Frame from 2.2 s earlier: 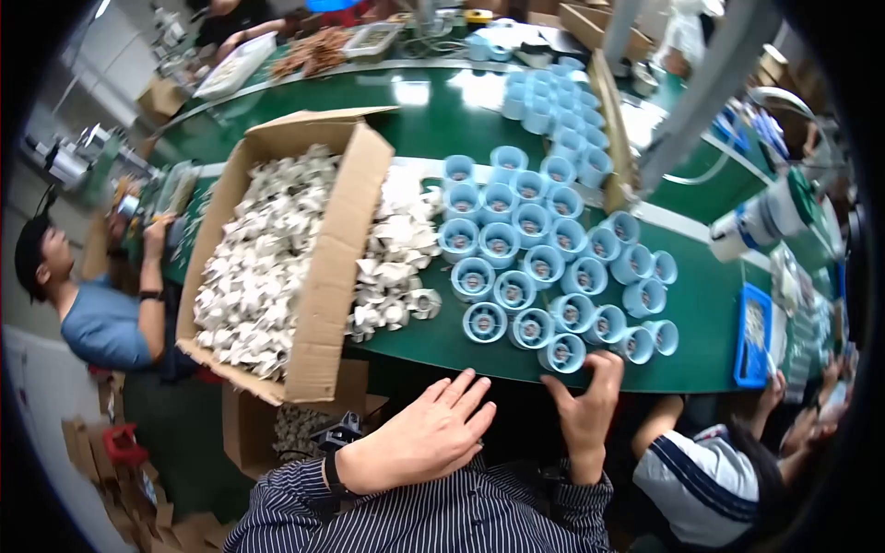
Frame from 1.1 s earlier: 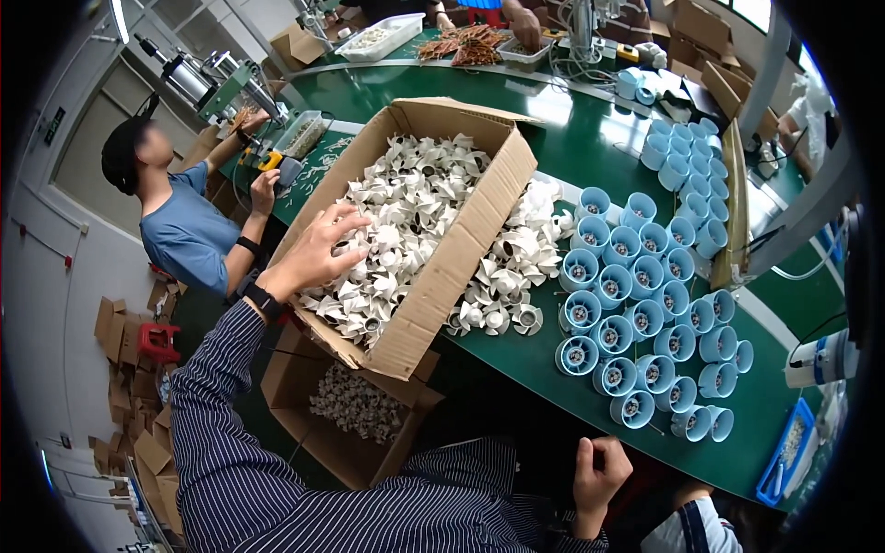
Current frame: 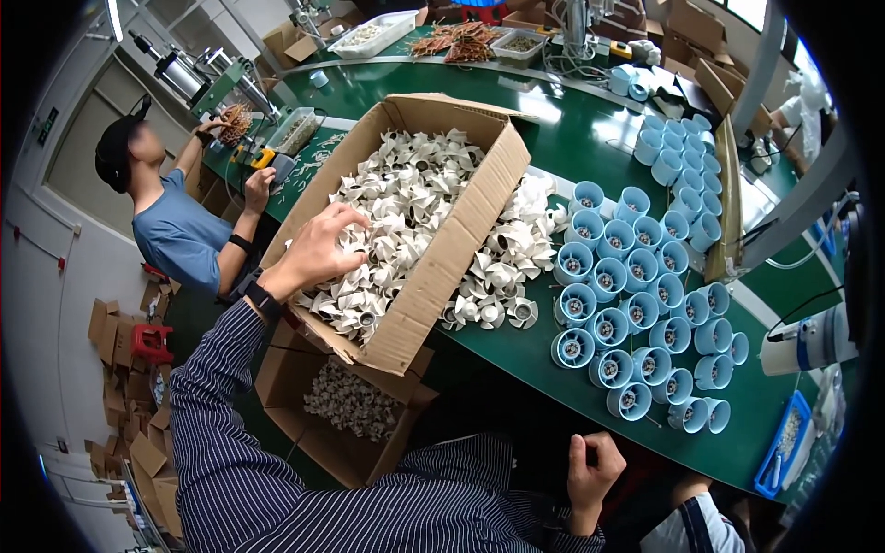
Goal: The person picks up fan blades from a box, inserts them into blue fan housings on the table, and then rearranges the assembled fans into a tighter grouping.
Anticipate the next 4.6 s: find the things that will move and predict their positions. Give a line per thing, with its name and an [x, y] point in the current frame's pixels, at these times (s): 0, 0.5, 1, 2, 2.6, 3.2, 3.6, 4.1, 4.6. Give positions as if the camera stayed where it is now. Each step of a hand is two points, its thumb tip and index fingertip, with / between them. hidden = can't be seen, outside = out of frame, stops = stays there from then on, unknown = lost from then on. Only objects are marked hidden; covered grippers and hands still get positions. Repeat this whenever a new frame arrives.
bunch of white fan blades: [351, 241] [336, 219] [419, 249] [623, 415] [615, 428] [622, 417] [618, 425] [603, 447] [608, 437]
white fan blade: hidden hidden hidden [730, 431] [715, 415] [732, 411] [732, 411] [732, 411] [746, 415]
white fan blade: hidden hidden hidden hidden hidden [673, 426] [673, 441] [698, 415] [697, 411]
left hand: [360, 257]/[365, 227] [349, 233]/[351, 211] [437, 249]/[475, 202] [637, 438]/[648, 411] [632, 442]/[634, 431] [657, 414]/[652, 424] [652, 430]/[639, 443] [632, 465]/[616, 472] [645, 450]/[630, 461]
right hand: [576, 436]/[583, 447] [574, 438]/[581, 449] [537, 434]/[557, 425] [733, 439]/[725, 441] [717, 416]/[721, 418] [641, 442]/[663, 436] [650, 455]/[668, 449] [702, 418]/[705, 421] [696, 413]/[700, 411]

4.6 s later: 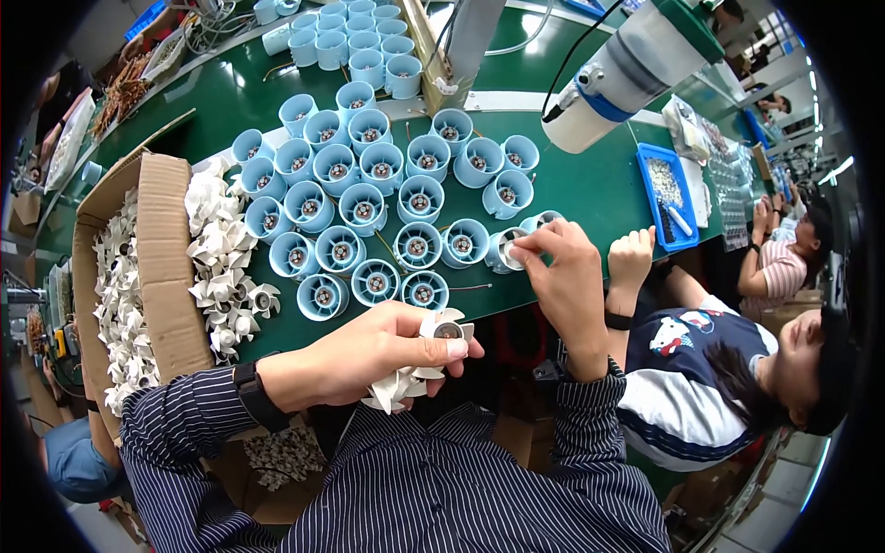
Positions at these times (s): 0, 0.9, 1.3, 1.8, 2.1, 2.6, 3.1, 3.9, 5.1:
bunch of white fan blades: [418, 359] [417, 350] [405, 356] [403, 353] [400, 329] [390, 323] [395, 326] [408, 342] hidden
white fan blade: [579, 216] [615, 199] [621, 191] [621, 191] [621, 191] [621, 191] [621, 191] hidden hidden
white fan blade: [513, 250] [594, 209] [597, 204] [597, 204] [597, 204] [597, 204] [597, 204] hidden hidden
white fan blade: [447, 330] [454, 328] [450, 317] [515, 193] [514, 191] [514, 191] [514, 191] [514, 191] hidden
white fan blade: hidden hidden hidden hidden hidden [420, 293] [441, 284] [520, 156] [509, 143]
blue fan housing: [545, 225] [610, 199] [617, 192] [617, 192] [617, 192] [617, 192] [617, 192] hidden hidden
blue fan housing: [506, 252] [582, 213] [601, 204] [601, 204] [601, 204] [601, 204] [601, 204] hidden hidden
left hand: [465, 346]/[474, 354] [452, 306]/[468, 345] [440, 289]/[451, 350] [435, 309]/[457, 324] [417, 305]/[458, 299] [411, 287]/[456, 279] [427, 289]/[445, 302] [449, 310]/[469, 321] [450, 365]/[463, 324]
right hand: [522, 248]/[526, 241] [610, 206]/[619, 193] [463, 329]/[467, 312] [534, 181]/[539, 182] [519, 189]/[524, 187] [440, 311]/[432, 287] [467, 294]/[463, 277] [533, 151]/[536, 151] [358, 168]/[251, 169]

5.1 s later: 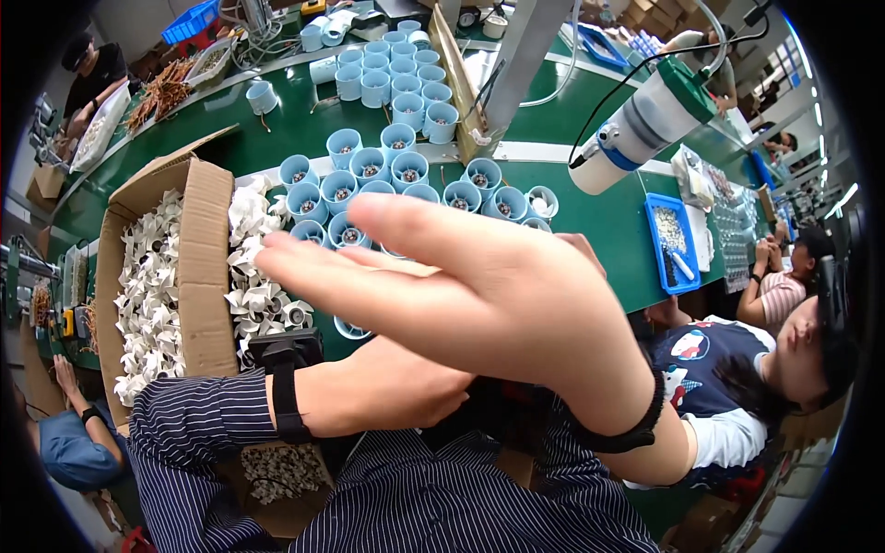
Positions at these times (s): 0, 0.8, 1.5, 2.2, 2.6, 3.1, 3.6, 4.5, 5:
bunch of white fan blades: hidden [423, 413] [395, 397] [360, 376] [311, 308] [367, 237] [336, 302] [342, 361] [341, 376]
white fan blade: hidden [503, 199] [492, 204] hidden hidden hidden hidden hidden [549, 206]
blue fan housing: [539, 205] hidden hidden hidden hidden hidden hidden [544, 205] [564, 195]
blue fan housing: [505, 207] [505, 207] [505, 207] hidden hidden hidden hidden [509, 232] [541, 211]
left hand: [468, 390]/[481, 353] [433, 440]/[430, 413] [400, 438]/[409, 423] [384, 399]/[379, 369] [312, 239]/[347, 264] [392, 187]/[419, 216] [348, 305]/[391, 274] [358, 366]/[381, 355] [330, 401]/[370, 371]
right hand: [415, 212]/[321, 201] [529, 195]/[535, 189] [499, 197]/[506, 194] [508, 208]/[508, 186] [489, 235]/[482, 224] [507, 227]/[506, 202] [501, 225]/[499, 200] [520, 215]/[526, 212] [495, 255]/[508, 219]

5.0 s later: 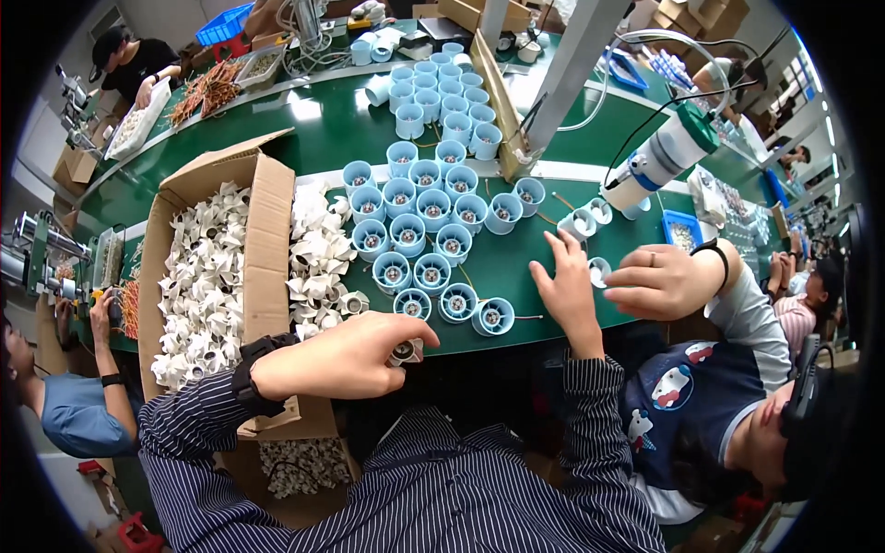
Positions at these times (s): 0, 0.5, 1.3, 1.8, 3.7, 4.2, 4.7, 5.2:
bunch of white fan blades: [405, 351] [395, 346] [348, 348] [370, 336] hidden hidden hidden hidden
white fan blade: hidden hidden [426, 309] [408, 298] [460, 335] [581, 271] [596, 269] [596, 269]
blue fan housing: [412, 306] [412, 306] [412, 306] [412, 306] [451, 335] [571, 272] [588, 270] [588, 270]
blue fan housing: [431, 272] [431, 272] [431, 272] [431, 272] [463, 299] [585, 248] [595, 244] [595, 244]
left hand: [393, 372]/[430, 348] [408, 374]/[409, 342] [367, 320]/[380, 316] [382, 365]/[405, 322] outside unknown
right hand: [536, 263]/[548, 232] [510, 356]/[515, 346] [446, 295]/[454, 296] [426, 303]/[429, 299] [472, 321]/[474, 309] [591, 263]/[593, 252] [533, 286]/[542, 265] [547, 291]/[544, 281]

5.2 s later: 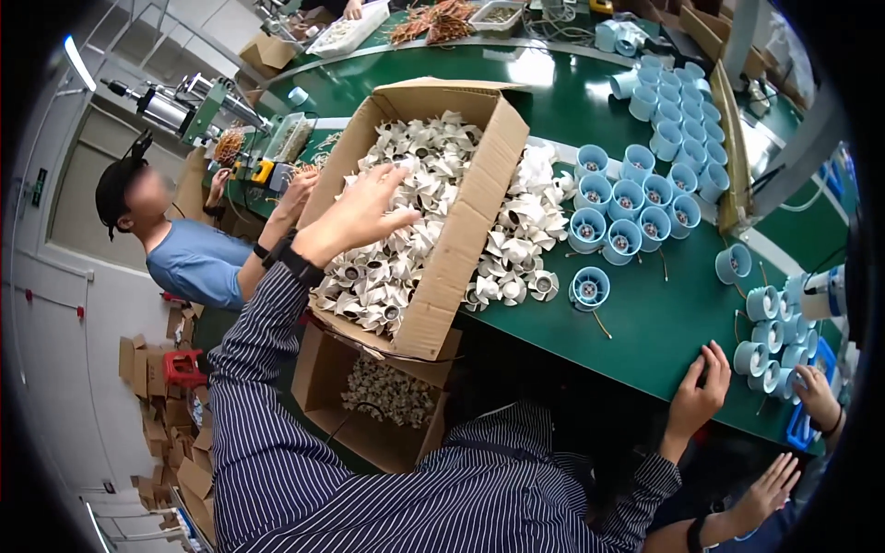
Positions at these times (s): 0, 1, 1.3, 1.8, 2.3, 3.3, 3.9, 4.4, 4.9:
bunch of white fan blades: hidden hidden [414, 202] [356, 194] [349, 195] [343, 198] [202, 258] hidden hidden
left hand: [409, 215]/[406, 168] [427, 228]/[429, 195] [413, 212]/[425, 185] [377, 205]/[379, 179] [368, 212]/[369, 177] [363, 210]/[359, 178] [193, 287]/[196, 200] unknown
right hand: [705, 359]/[707, 348] [492, 367]/[460, 347] [427, 321]/[407, 299] [396, 246]/[372, 242] [401, 305]/[374, 291] unknown

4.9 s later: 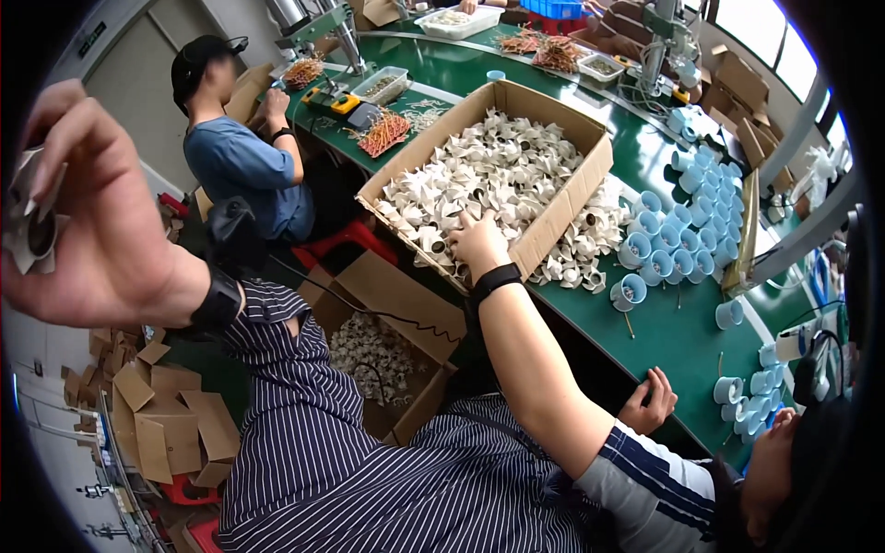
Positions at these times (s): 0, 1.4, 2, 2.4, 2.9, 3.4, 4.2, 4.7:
bunch of white fan blades: hidden [376, 180] [374, 177] [366, 191] [615, 341] [593, 366] [573, 348] [587, 339]
white fan blade: hidden hidden hidden hidden hidden [606, 376] [639, 303] [629, 300]
right hand: [457, 244]/[453, 234] [476, 223]/[440, 209] [581, 391]/[582, 384] [567, 395]/[569, 388] [624, 395]/[634, 388] [616, 381]/[615, 377] [653, 301]/[653, 309] [634, 300]/[639, 297]

